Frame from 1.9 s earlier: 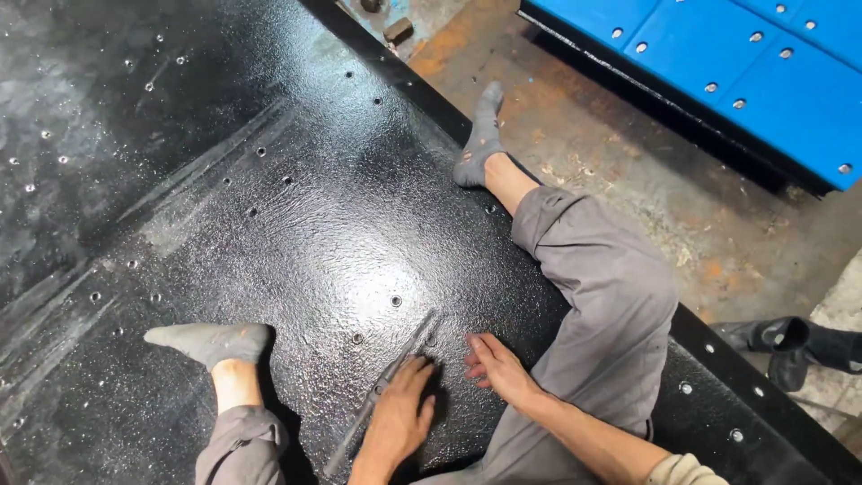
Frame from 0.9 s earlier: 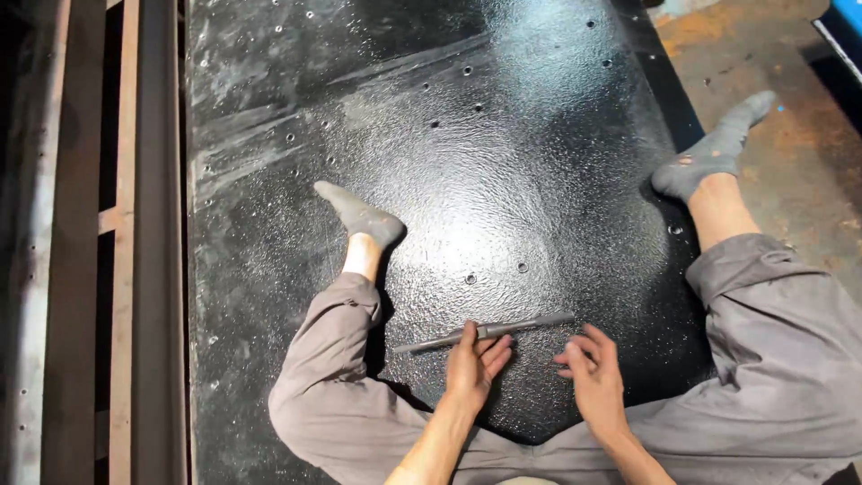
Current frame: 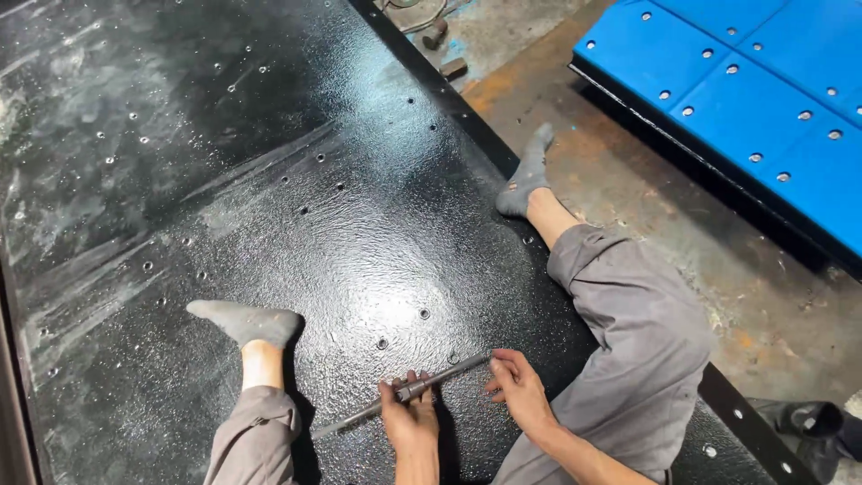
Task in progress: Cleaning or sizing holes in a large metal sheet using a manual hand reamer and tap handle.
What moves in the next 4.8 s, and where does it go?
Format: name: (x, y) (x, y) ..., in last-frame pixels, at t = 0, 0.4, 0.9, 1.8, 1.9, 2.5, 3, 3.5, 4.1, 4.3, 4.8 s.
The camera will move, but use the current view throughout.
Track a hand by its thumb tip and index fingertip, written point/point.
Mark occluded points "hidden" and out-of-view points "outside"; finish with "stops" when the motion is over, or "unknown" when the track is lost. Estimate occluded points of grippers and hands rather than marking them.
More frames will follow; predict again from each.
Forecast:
steel T-handle tap wrench with tap bit: (405, 392) (405, 390) (404, 394) (397, 387) (398, 384) (401, 404) (435, 400) (557, 351) (624, 217) (592, 198) (584, 193)
left hand: (379, 390)/(395, 384) (421, 429)/(410, 406) (389, 382)/(401, 382) (411, 389)/(402, 378) (412, 391)/(409, 393) (403, 400)/(391, 387) (437, 410)/(436, 403) (535, 381)/(520, 317) (505, 204)/(508, 178) (501, 220)/(502, 195) (501, 214)/(506, 174)
right hand: (493, 367)/(490, 358) (486, 365)/(488, 354) (487, 372)/(486, 360) (478, 390)/(475, 377) (481, 389)/(477, 377) (486, 373)/(485, 362) (476, 390)/(475, 366) (536, 361)/(528, 366) (599, 228)/(606, 234) (581, 206)/(596, 211) (573, 198)/(584, 197)

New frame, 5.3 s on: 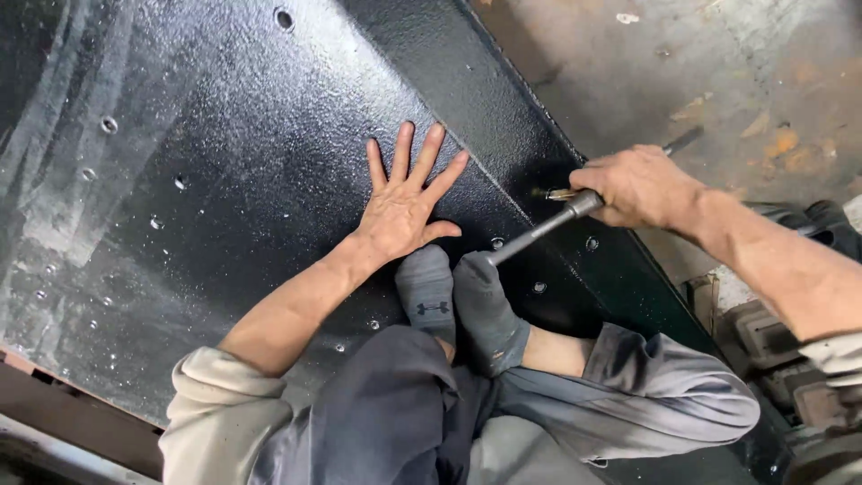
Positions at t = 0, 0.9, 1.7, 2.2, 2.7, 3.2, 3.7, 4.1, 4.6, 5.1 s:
steel T-handle tap wrench with tap bit: (590, 199) (605, 202) (601, 212) (592, 215) (593, 217) (602, 202) (598, 180) (579, 195) (606, 190) (598, 207)
left hand: (456, 238)/(465, 156) (568, 208)/(574, 196) (575, 213)/(579, 196) (569, 213)/(575, 198) (572, 213)/(578, 195) (562, 207)/(569, 189) (454, 114)/(447, 87) (452, 116)/(446, 90) (549, 216)/(558, 171) (568, 209)/(573, 195)
right hand: (594, 206)/(588, 196) (578, 203)/(606, 172) (611, 210)/(604, 195) (616, 221)/(609, 207) (603, 212)/(595, 196) (592, 180)/(604, 183) (580, 197)/(605, 172) (578, 207)/(572, 190) (580, 174)/(606, 168) (613, 219)/(586, 167)

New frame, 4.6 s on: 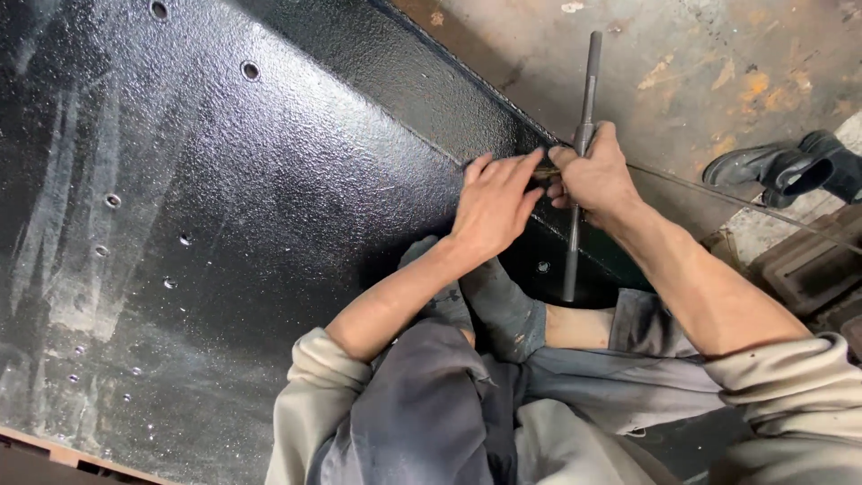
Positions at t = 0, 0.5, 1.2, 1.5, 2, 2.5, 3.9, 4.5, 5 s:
steel T-handle tap wrench with tap bit: (582, 156) (577, 173) (584, 164) (574, 165) (566, 173) (571, 175) (572, 164) (597, 133) (581, 153)
left hand: (533, 192)/(530, 148) (551, 183)/(552, 169) (556, 182)/(563, 154) (551, 180)/(558, 163) (541, 181)/(551, 166) (536, 176)/(549, 168) (547, 184)/(555, 171) (562, 176)/(568, 160) (556, 151)/(558, 145)
right hand: (553, 147)/(577, 136) (594, 180)/(555, 136) (559, 147)/(572, 184) (581, 160)/(578, 152) (585, 171)/(574, 150) (578, 178)/(554, 161) (580, 180)/(591, 151) (551, 216)/(549, 196) unknown

